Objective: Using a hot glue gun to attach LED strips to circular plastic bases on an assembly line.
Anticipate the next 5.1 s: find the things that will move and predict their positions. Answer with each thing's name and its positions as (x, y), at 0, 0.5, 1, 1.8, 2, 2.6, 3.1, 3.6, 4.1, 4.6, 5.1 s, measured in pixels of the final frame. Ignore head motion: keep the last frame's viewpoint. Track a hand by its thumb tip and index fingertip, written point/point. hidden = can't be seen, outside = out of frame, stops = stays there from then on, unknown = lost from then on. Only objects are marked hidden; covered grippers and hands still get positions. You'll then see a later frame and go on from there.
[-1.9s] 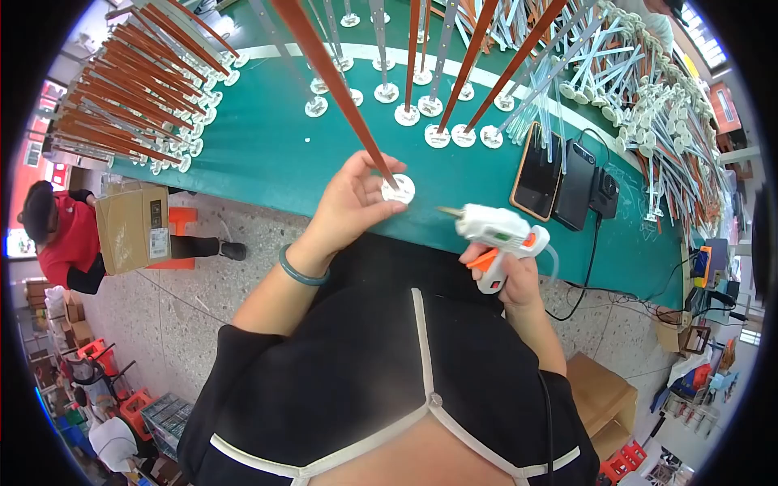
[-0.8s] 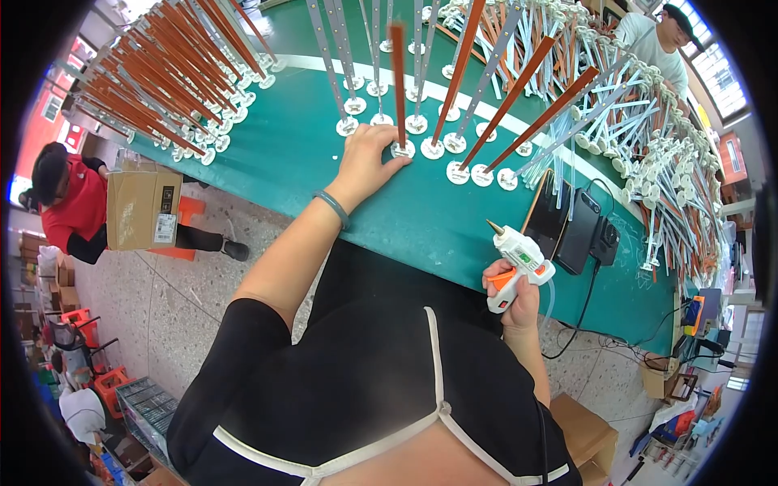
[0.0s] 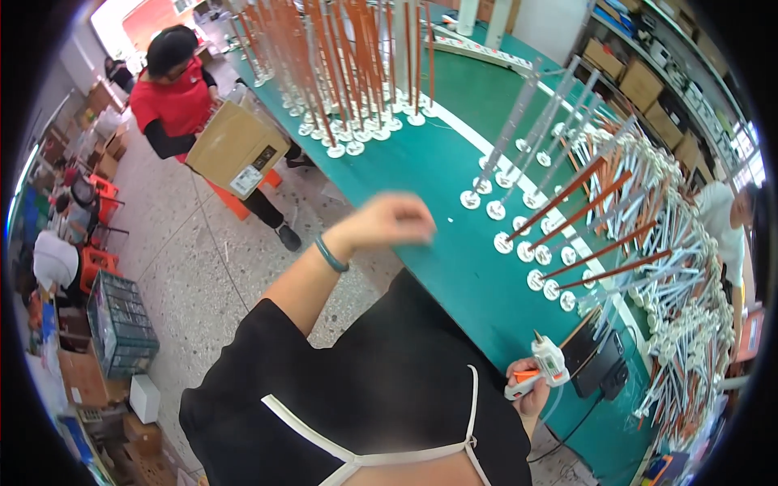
white hot glue gun with orange trigger: (546, 363) (551, 355) (547, 358) (519, 350) (518, 349) (520, 351) (521, 350) (520, 350) (519, 350) (532, 354) (554, 350)
orange-backed LED strip on round white base: hidden (318, 96) (312, 137) (580, 252) (593, 269) (579, 255) (517, 221) (474, 209) (496, 206) (527, 205) (515, 182)
left hand: (426, 236)/(431, 227) (338, 143)/(328, 139) (351, 165)/(354, 160) (483, 313)/(497, 277) (484, 315)/(498, 278) (488, 314)/(501, 273) (486, 314)/(502, 272) (486, 315)/(502, 272) (487, 315)/(503, 272) (487, 314)/(500, 272) (472, 238)/(476, 210)
right hand: (544, 379)/(528, 363) (549, 372)/(535, 355) (546, 375)/(533, 358) (507, 363)/(513, 345) (504, 362)/(505, 355) (505, 363)/(510, 358) (507, 363)/(510, 356) (506, 362)/(510, 357) (506, 363)/(514, 349) (528, 370)/(520, 342) (559, 364)/(537, 352)

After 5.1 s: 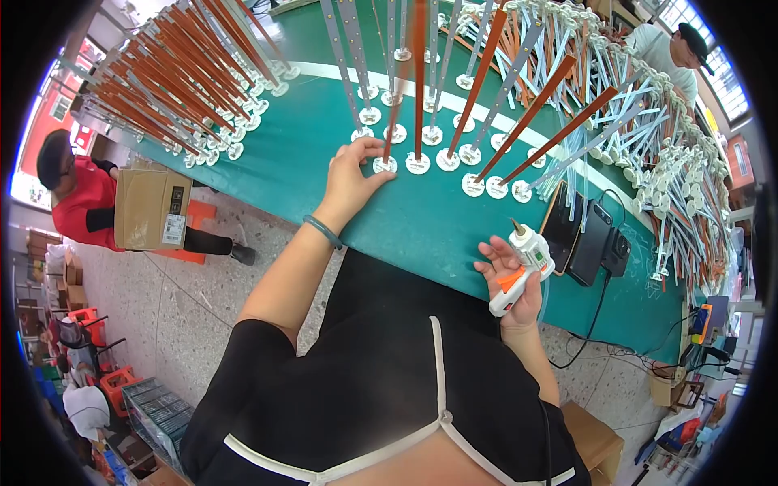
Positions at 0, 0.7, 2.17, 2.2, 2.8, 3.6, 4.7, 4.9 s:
orange-backed LED strip on round white base: (396, 97) (371, 96) stops
left hand: (389, 174)/(379, 145) (420, 204)/(427, 192) (410, 210)/(400, 177) (410, 212)/(402, 179) (412, 200)/(404, 170) (393, 205)/(388, 197) (425, 216)/(409, 182) (345, 302)/(354, 286)
right hand: (541, 271)/(510, 266) (538, 285)/(506, 276) (536, 284)/(507, 275) (536, 285)/(507, 276) (533, 287)/(505, 277) stops

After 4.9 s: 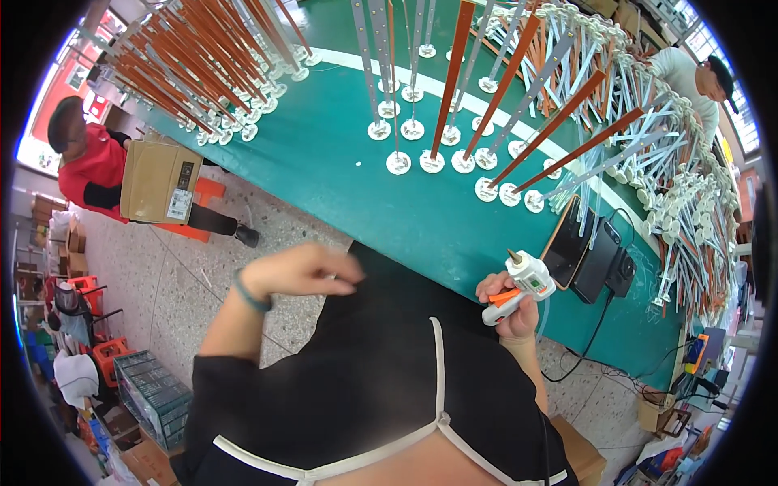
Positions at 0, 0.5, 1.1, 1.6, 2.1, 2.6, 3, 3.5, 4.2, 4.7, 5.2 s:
white hot glue gun with orange trigger: (528, 279) (528, 274) (528, 272) (520, 273) (510, 273) (499, 272) (479, 279) (484, 279) (488, 279) (488, 282) (486, 285)
orange-backed LED strip on round white base: hidden hidden (277, 27) (273, 99) (277, 100) (316, 143) (416, 134) (519, 153) (460, 143) (278, 187) (314, 341)
left hand: (345, 297)/(356, 281) (361, 193)/(366, 165) (307, 75)/(304, 64) (322, 163)/(319, 148) (322, 158)/(323, 157) (353, 200)/(354, 175) (419, 249)/(426, 217) (424, 256)/(433, 223) (425, 254)/(435, 221) (422, 257)/(436, 222) (423, 266)/(442, 232)

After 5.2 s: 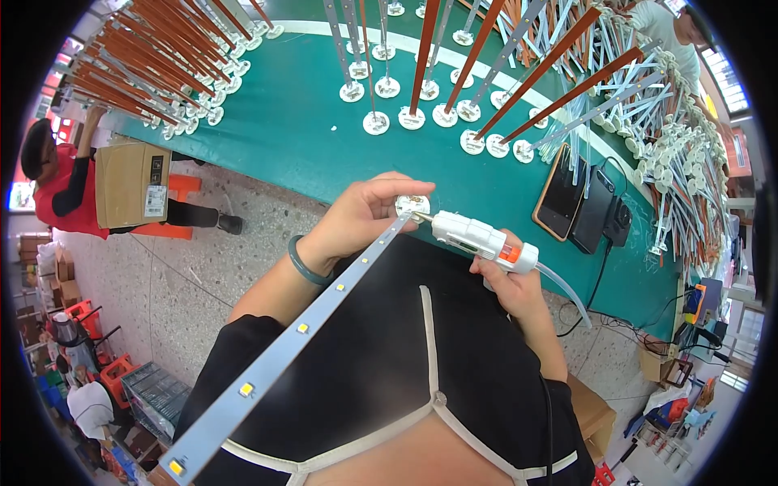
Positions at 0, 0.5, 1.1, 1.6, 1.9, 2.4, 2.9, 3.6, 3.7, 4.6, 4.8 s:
white hot glue gun with orange trigger: (484, 242) (485, 240) (487, 239) (490, 238) (486, 238) (481, 239) (477, 237) (526, 219) (537, 218) stops
orange-backed LED strip on round white base: (310, 322) (317, 313) (297, 269) (421, 97) (475, 103) (542, 152) (538, 164) (264, 77) (240, 65) (306, 43) (287, 33)
left hand: (416, 227)/(433, 188) (417, 226)/(435, 186) (417, 224)/(435, 185) (419, 217)/(430, 180) (424, 219)/(431, 180) (424, 215)/(419, 182) (417, 207)/(405, 178) (358, 167)/(354, 138) (328, 135)/(318, 114) (351, 128)/(340, 103) (337, 133)/(319, 121)
right hand: (478, 263)/(479, 245) (479, 261)/(480, 241) (480, 259)/(481, 247) (482, 256)/(482, 244) (479, 259)/(479, 237) (468, 262)/(484, 253) (468, 257)/(480, 241) (551, 238)/(495, 227) (558, 237)/(509, 228) unknown

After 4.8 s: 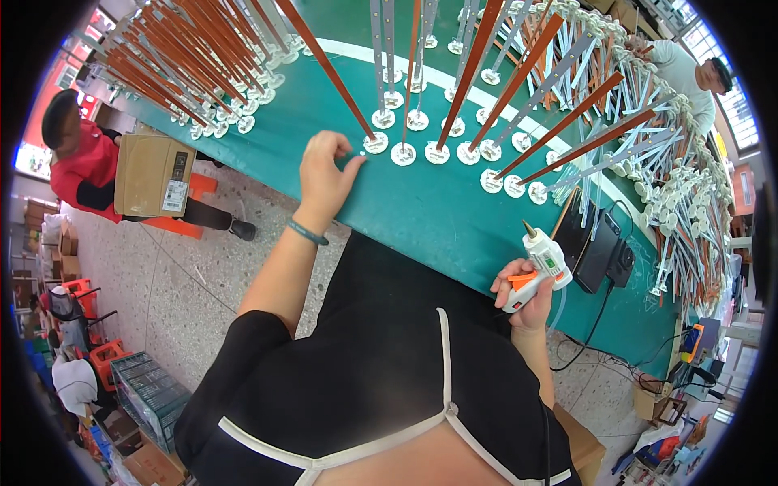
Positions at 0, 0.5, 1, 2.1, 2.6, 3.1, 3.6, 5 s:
white hot glue gun with orange trigger: (543, 261) (545, 268) (544, 263) (528, 254) (486, 280) stops
orange-backed LED strip on round white base: hidden hidden hidden (280, 118) (261, 225) (428, 151) (464, 154) (264, 244)
left hand: (365, 159)/(349, 145) (360, 182)/(356, 194) (167, 159)/(177, 153) (324, 190)/(327, 177) (406, 254)/(413, 192) (414, 255)/(419, 199) (419, 254)/(425, 201) (417, 259)/(429, 200)
right hand: (555, 277)/(522, 268) (558, 281)/(525, 271) (556, 280)/(524, 271) (535, 275)/(508, 256) (485, 305)/(478, 270) (477, 303)/(472, 270) (472, 301)/(475, 295) (474, 302)/(477, 292)

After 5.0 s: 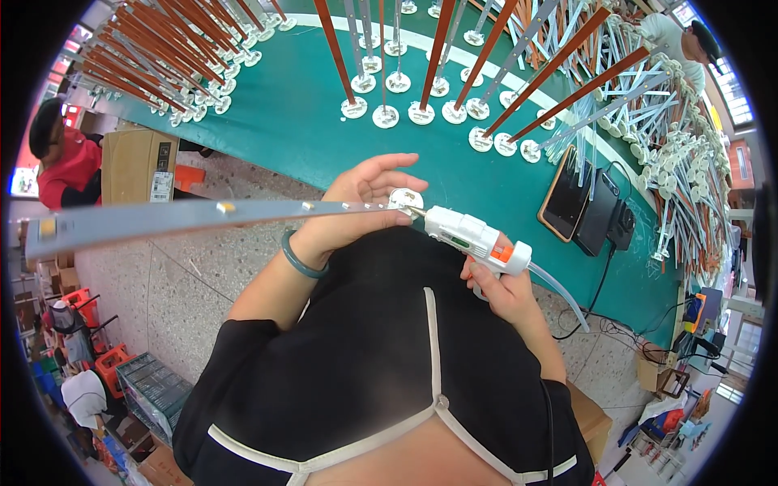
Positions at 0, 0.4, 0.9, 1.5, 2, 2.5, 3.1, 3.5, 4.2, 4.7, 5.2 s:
white hot glue gun with orange trigger: (477, 239) (478, 239) (508, 231) (523, 218) (524, 218) (519, 217) (521, 217) (516, 215) (462, 226) stops
orange-backed LED strip on round white base: (237, 211) (249, 133) (320, 86) (311, 16) (330, 9) (320, 3) stops
orange-backed LED strip on round white base: hidden hidden hidden hidden hidden hidden (188, 67) (187, 122) (393, 85) (226, 176) (256, 277)
left hand: (406, 222)/(414, 159) (404, 218)/(411, 156) (385, 195)/(378, 150) (339, 68)/(323, 50) (350, 69)/(329, 37) (302, 102)/(323, 107) (224, 98)/(212, 98) (251, 124)/(254, 118) (387, 200)/(383, 159) (391, 209)/(392, 159) (394, 209)/(394, 159)
right hand: (470, 265)/(472, 255) (471, 264)/(473, 252) (523, 255)/(483, 220) (531, 239)/(498, 220) (529, 239)/(499, 222) (525, 239)/(497, 223) (524, 240)/(502, 223) (522, 237)/(495, 220) (459, 250)/(454, 219) (462, 248)/(458, 236) (456, 250)/(461, 239)

